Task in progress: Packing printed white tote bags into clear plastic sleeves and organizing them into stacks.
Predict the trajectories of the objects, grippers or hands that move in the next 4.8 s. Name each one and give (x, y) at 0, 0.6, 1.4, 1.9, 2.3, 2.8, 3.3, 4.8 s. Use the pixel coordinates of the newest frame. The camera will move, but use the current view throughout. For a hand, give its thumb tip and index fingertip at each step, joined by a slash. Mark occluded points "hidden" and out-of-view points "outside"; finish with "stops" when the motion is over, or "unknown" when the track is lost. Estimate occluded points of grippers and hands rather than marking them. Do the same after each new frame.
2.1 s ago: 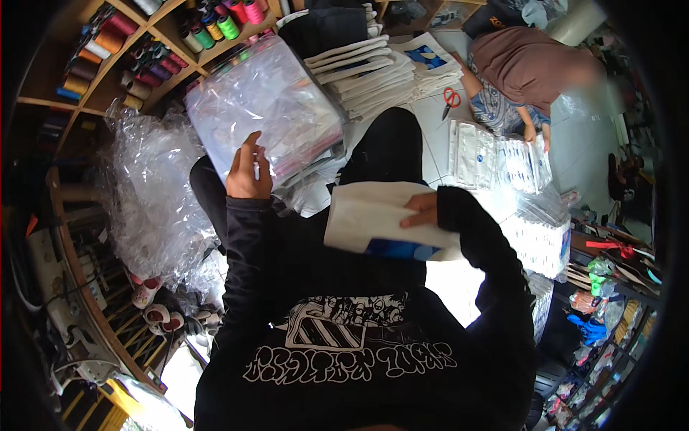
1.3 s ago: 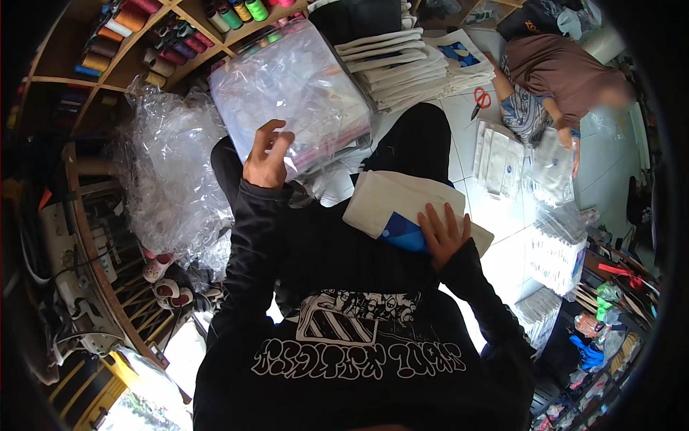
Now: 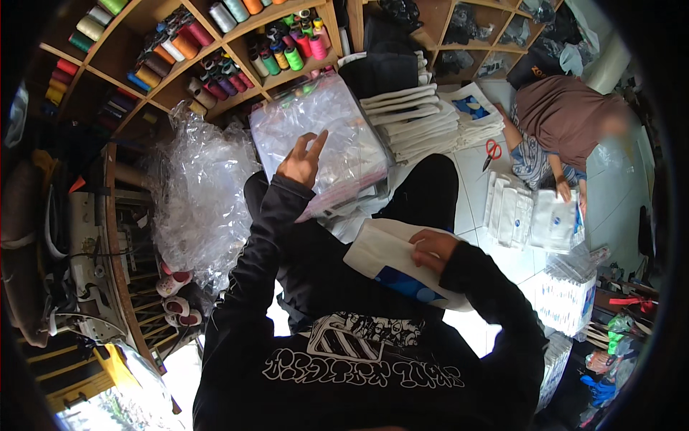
white tote bag with blue print: (404, 264) (389, 272) (389, 272) (402, 255) (404, 255) (415, 252) (396, 215) (370, 165)
clear plastic sleeve: (318, 140) (316, 134) (321, 140) (324, 139) (324, 141) (322, 142) (321, 136) (299, 82)
left hand: (312, 159)/(325, 134) (324, 167)/(332, 135) (321, 174)/(338, 161) (323, 166)/(337, 144) (317, 172)/(332, 149) (315, 171)/(331, 145) (332, 175)/(345, 148) (280, 165)/(247, 146)
right hand: (414, 260)/(417, 247) (350, 181)/(362, 170) (385, 174)/(389, 176) (421, 301)/(419, 277) (436, 268)/(434, 254) (430, 276)/(429, 254) (445, 241)/(436, 220) (407, 191)/(413, 175)

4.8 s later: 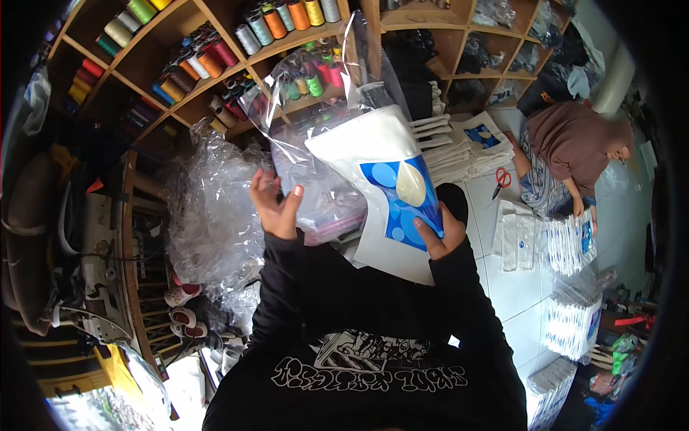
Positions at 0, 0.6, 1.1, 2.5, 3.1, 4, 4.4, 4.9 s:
white tote bag with blue print: (385, 194) (388, 207) (437, 237) (458, 234) (462, 231) (433, 246) stops
clear plastic sleeve: (323, 113) (349, 124) (425, 163) (475, 201) (473, 209) (437, 237) (438, 240) (438, 243)
left hand: (302, 191)/(270, 170) (349, 188)/(354, 180) (407, 228)/(416, 206) (401, 238)/(404, 216) (403, 221)/(404, 219) (382, 241)/(386, 245) (389, 252)/(393, 240) (383, 246)/(382, 242)
right hand: (419, 219)/(425, 205) (431, 251)/(447, 234) (509, 283)/(502, 256) (475, 279)/(473, 274) (476, 278)/(475, 272) (464, 278)/(463, 269) (464, 284)/(463, 275) (462, 287)/(461, 280)

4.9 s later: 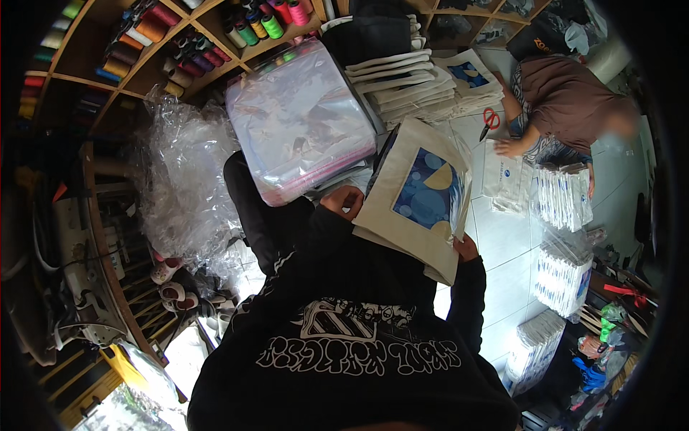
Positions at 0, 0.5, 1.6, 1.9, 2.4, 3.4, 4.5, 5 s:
white tote bag with blue print: (420, 196) (422, 205) (304, 96) (316, 108) (317, 112) (259, 166) (280, 80) (297, 103)
clear plastic sleeve: (422, 192) (422, 200) (305, 113) (316, 121) (317, 124) (261, 174) (284, 97) (298, 112)
left hand: (359, 199)/(358, 194) (363, 207)/(364, 206) (202, 109)/(215, 111) (224, 131)/(230, 116) (235, 135)/(235, 127) (130, 226)/(138, 207) (224, 156)/(220, 153) (310, 147)/(303, 123)
right hand: (450, 238)/(449, 229) (459, 247)/(460, 234) (394, 102)/(392, 93) (400, 111)/(400, 96) (414, 113)/(417, 108) (507, 145)/(515, 141) (380, 119)/(380, 116) (329, 137)/(323, 115)

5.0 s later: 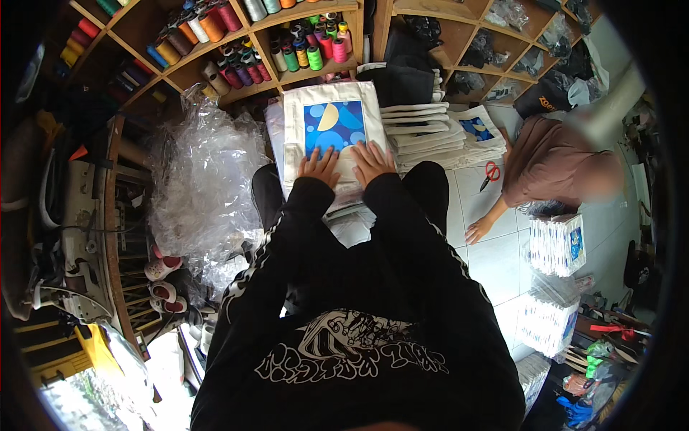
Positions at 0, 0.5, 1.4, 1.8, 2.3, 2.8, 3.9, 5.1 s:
left hand: (338, 173)/(336, 151) (361, 196)/(361, 182) (385, 194)/(385, 190) stops
right hand: (356, 167)/(354, 147) (396, 192)/(400, 183) (386, 195)/(382, 190) (386, 196)/(381, 191) (388, 197)/(385, 192) (390, 199)/(386, 193) (389, 199)/(386, 192) (385, 190)/(382, 192)

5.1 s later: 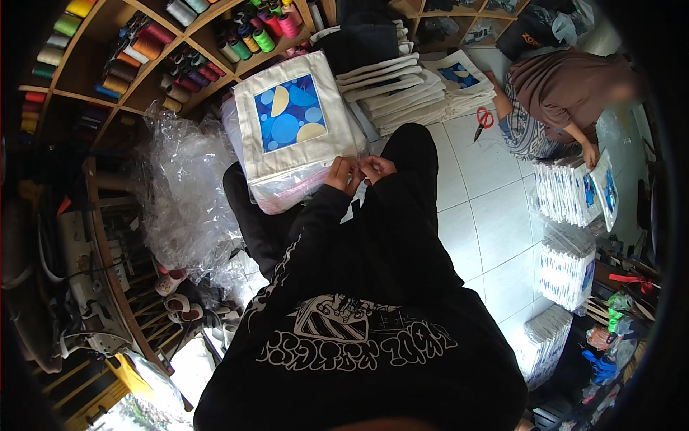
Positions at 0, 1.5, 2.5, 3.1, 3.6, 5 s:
left hand: (357, 170)/(355, 164) (230, 240)/(215, 231) (203, 264)/(191, 253) (245, 212)/(238, 199) (257, 202)/(256, 192) (256, 194)/(253, 192)
right hand: (359, 162)/(357, 165) (369, 161)/(370, 164) (370, 163)/(370, 167) (380, 167)/(380, 164) (374, 161)/(368, 151) (369, 160)/(370, 155)

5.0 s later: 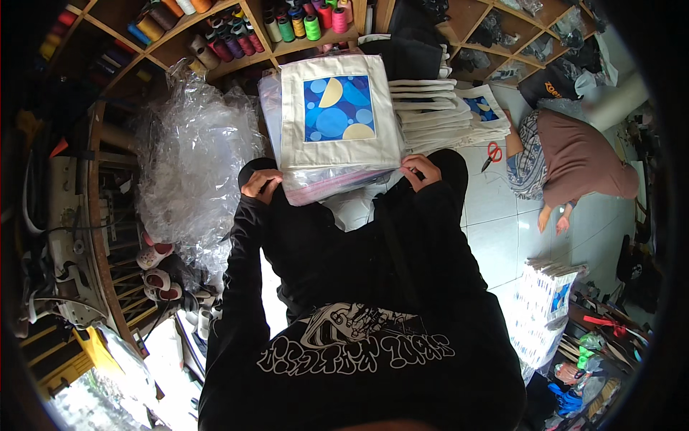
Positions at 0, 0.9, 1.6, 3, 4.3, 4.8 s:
white tote bag with blue print: (338, 111) (339, 112) (335, 112) (350, 110) (490, 269) (447, 274)
clear plastic sleeve: (338, 116) (339, 118) (335, 117) (352, 110) (490, 269) (447, 274)
left hand: (280, 180)/(279, 177) (283, 169)/(282, 176) (273, 166)/(275, 171) (288, 104)/(350, 82) (307, 181)/(330, 177) (289, 196)/(305, 190)
right hand: (403, 170)/(405, 166) (401, 159)/(403, 166) (397, 156)/(397, 157) (413, 259)/(402, 232) (498, 290)/(503, 288) (457, 282)/(462, 280)

